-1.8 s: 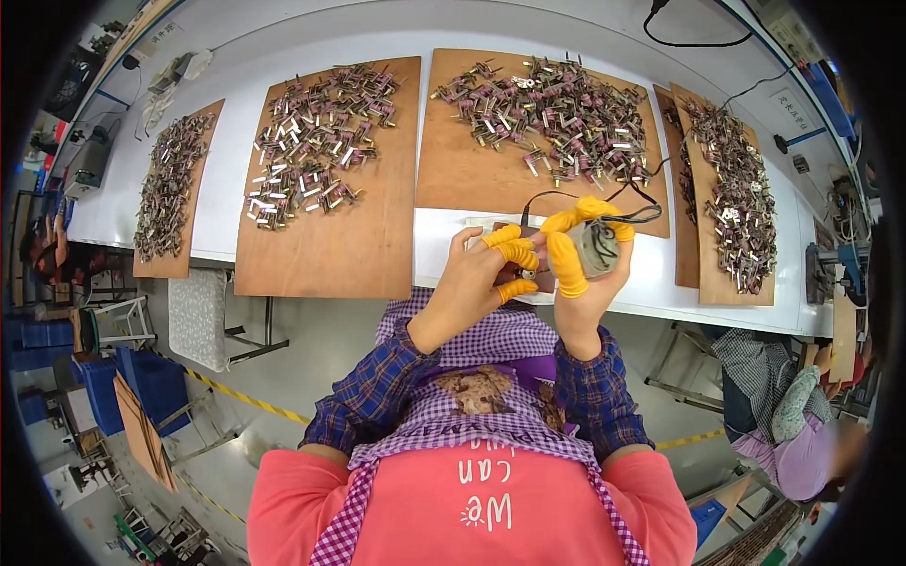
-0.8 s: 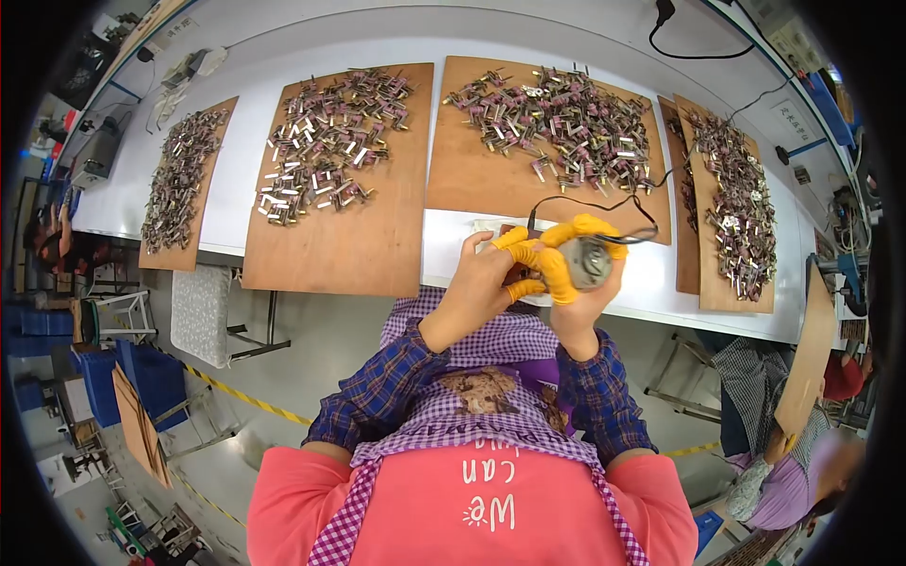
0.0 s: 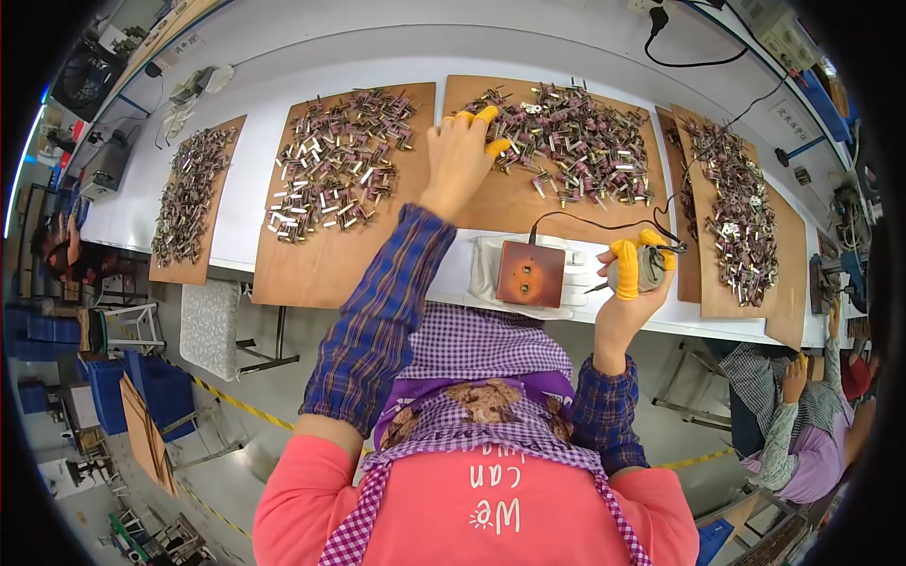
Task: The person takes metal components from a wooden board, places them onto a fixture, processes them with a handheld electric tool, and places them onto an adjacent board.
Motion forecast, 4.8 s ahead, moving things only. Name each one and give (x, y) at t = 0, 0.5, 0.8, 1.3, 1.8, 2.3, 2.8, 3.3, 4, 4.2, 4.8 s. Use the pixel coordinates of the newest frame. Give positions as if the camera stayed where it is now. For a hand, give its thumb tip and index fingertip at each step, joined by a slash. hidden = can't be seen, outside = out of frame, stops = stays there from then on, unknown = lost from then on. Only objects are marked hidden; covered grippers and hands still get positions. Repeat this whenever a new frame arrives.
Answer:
grey corded electric screwdriver: (647, 266) (650, 268) (651, 269) (644, 266) (637, 263) (589, 258) (567, 270) (591, 274) (647, 270) (653, 274) (640, 265)
small pronged metal component: hidden (474, 167) (474, 198) (501, 239) (531, 286) (525, 288) (528, 288) (531, 288) (375, 232) stops
left hand: (494, 143)/(485, 121) (468, 162)/(471, 150) (456, 185)/(462, 174) (470, 205)/(479, 193) (535, 299)/(533, 276) (534, 301)/(527, 279) (533, 301)/(523, 285) (531, 299)/(525, 276) (493, 202)/(488, 167) (501, 197)/(498, 170) (537, 299)/(534, 272)

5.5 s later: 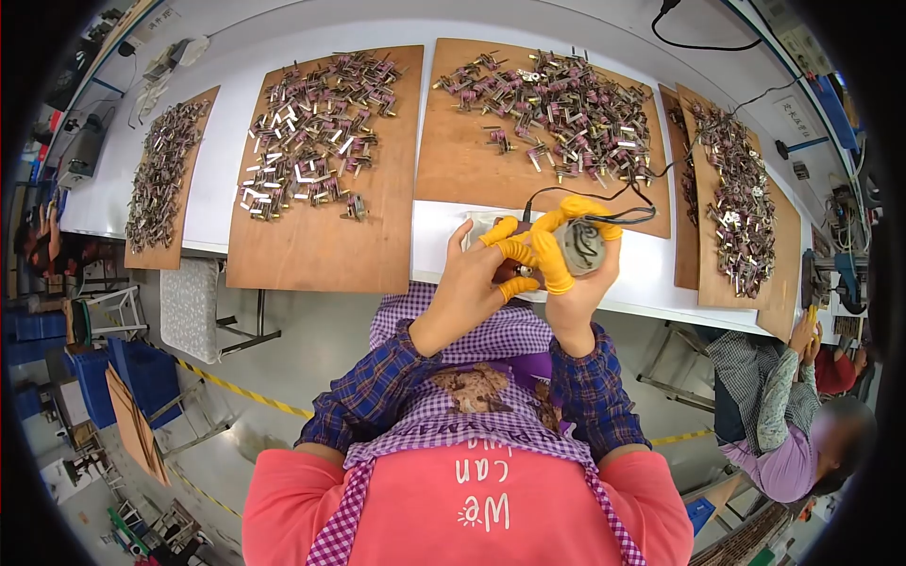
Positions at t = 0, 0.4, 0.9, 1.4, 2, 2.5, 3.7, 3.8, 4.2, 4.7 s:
grey corded electric screwdriver: (580, 246) (591, 249) (574, 255) (638, 261) (627, 250) (631, 263) stops
small pronged metal component: (522, 270) (519, 270) (522, 269) (526, 268) (436, 217) (372, 184) stops
left hand: (528, 284)/(523, 258) (530, 284)/(522, 258) (530, 285)/(521, 262) (531, 283)/(525, 259) (383, 193)/(382, 178) (463, 162)/(458, 130) (484, 162)/(480, 127) unknown
right hand: (545, 235)/(580, 204) (547, 237)/(584, 207) (526, 246)/(571, 212) (600, 241)/(629, 217) (617, 260)/(641, 245) unknown

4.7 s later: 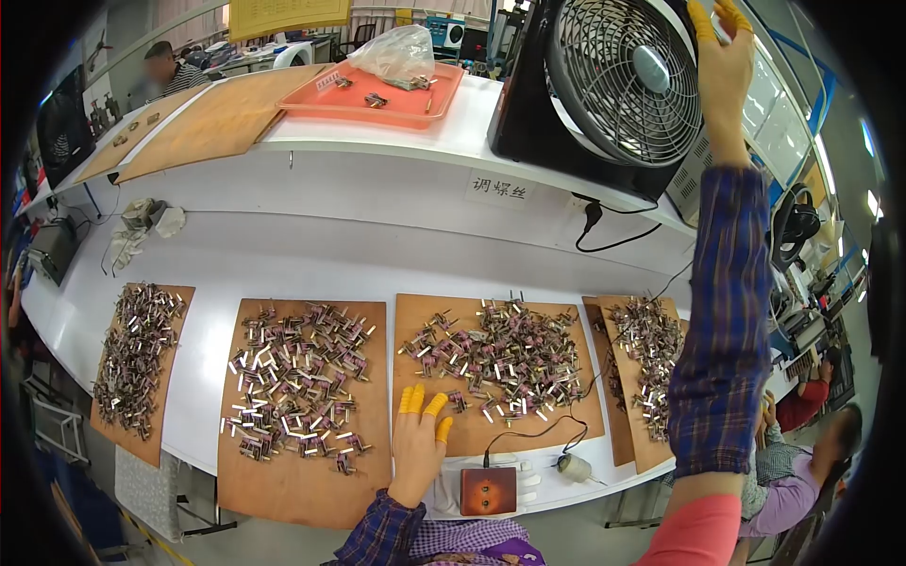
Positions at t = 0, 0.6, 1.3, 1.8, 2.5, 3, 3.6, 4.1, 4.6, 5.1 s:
pile of pink and metal components: (504, 358) (504, 358) (504, 358) (504, 358) (498, 351) (512, 362) (494, 379) (507, 383) stops
left hand: (446, 423)/(440, 398) (432, 417)/(430, 394) (426, 412)/(424, 393) (435, 415)/(432, 395) (445, 420)/(412, 382) (460, 425)/(410, 380) unknown
right hand: (675, 16)/(689, 2) (484, 532)/(493, 518) outside/(592, 559) outside (422, 332)/(421, 312) (427, 372)/(423, 359) (460, 343)/(461, 321) (587, 512)/(569, 511) (530, 532)/(528, 534) (569, 489)/(575, 478)

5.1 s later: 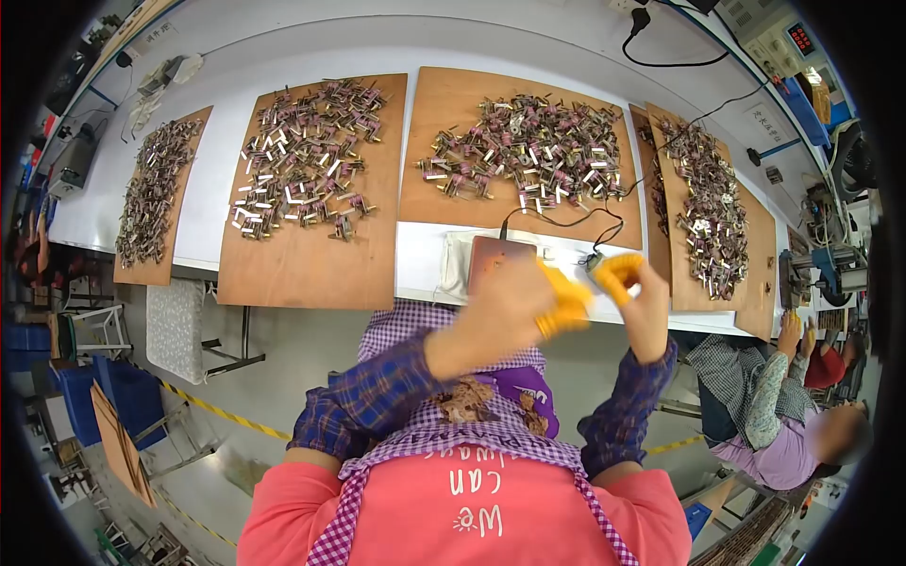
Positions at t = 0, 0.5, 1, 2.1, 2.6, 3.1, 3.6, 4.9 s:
grey corded electric screwdriver: (600, 270) (634, 224) (641, 122) (649, 296) (616, 283) (626, 280) (586, 264) (593, 268)
small pronged metal component: hidden hidden hidden (438, 194) (459, 226) (482, 264) (504, 285) (482, 283)
left hand: (568, 319)/(574, 298) (620, 444)/(628, 433) (653, 442)/(659, 433) (448, 202)/(443, 186) (447, 214)/(451, 195) (486, 275)/(481, 252) (506, 296)/(502, 271) (477, 296)/(474, 271)
right hand: (596, 285)/(604, 274) (620, 232)/(626, 214) (652, 104)/(635, 101) (658, 300)/(630, 258) (616, 280)/(595, 249) (612, 267)/(610, 240) (546, 248)/(573, 220) (553, 252)/(580, 224)

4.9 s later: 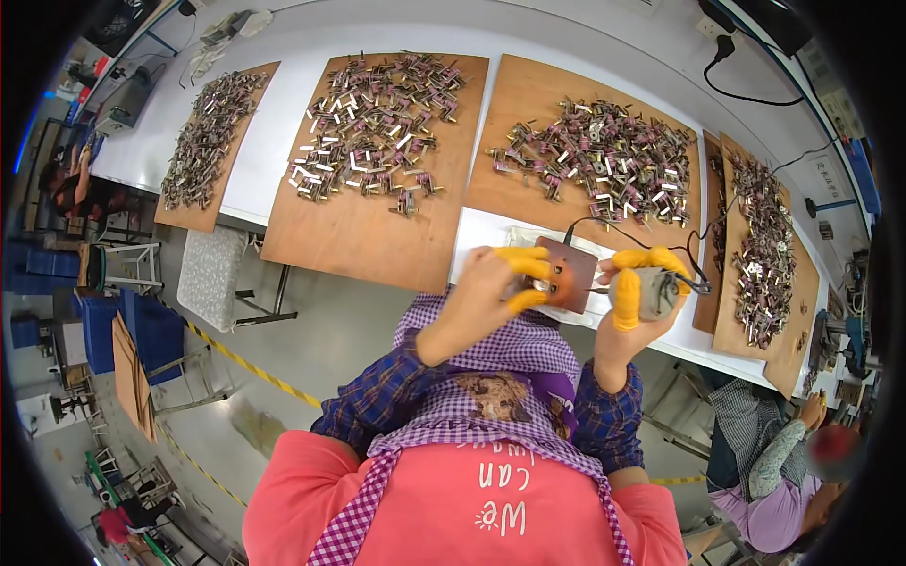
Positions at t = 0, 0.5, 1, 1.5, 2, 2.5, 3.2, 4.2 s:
grey corded electric screwdriver: (653, 293) (680, 304) (678, 298) (680, 282) (678, 285) (687, 299) (651, 285) (627, 278)
small pronged metal component: (541, 286) (451, 245) (377, 213) stops
small pronged metal component: hidden hidden hidden (495, 187) (493, 204) (537, 258) (562, 292) (555, 289)
left hand: (535, 298)/(536, 272) (421, 221)/(412, 191) (497, 170)/(493, 151) (491, 191)/(501, 171) (497, 215)/(499, 194) (539, 273)/(544, 246) (559, 308)/(563, 278) (562, 305)/(563, 275)
right hand: (622, 271)/(652, 248) (661, 281)/(687, 272) (658, 279)/(685, 269) (663, 260)/(684, 251) (659, 263)/(681, 252) (671, 277)/(694, 266) (619, 266)/(651, 244) (588, 262)/(627, 237)

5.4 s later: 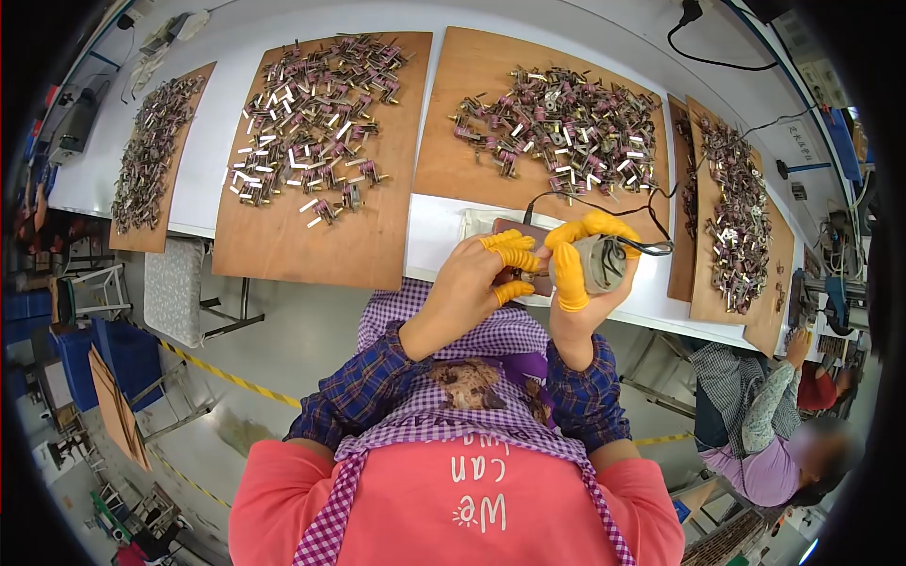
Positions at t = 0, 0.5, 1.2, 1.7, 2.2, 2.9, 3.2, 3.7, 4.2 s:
grey corded electric screwdriver: (599, 265) (596, 265) (599, 263) (597, 264) (578, 273) (581, 263) (631, 268) (662, 278) (661, 277)
small pronged metal component: (517, 275) (517, 274) (516, 274) hidden hidden hidden (450, 200) hidden hidden
small pronged metal component: hidden hidden hidden hidden hidden hidden hidden (462, 123) (449, 144)
right hand: (553, 247)/(589, 217) (555, 247)/(591, 217) (557, 245)/(594, 215) (560, 245)/(598, 216) (526, 261)/(574, 227) (544, 251)/(585, 219) (607, 250)/(635, 228) (653, 258)/(669, 244) (650, 256)/(665, 242)

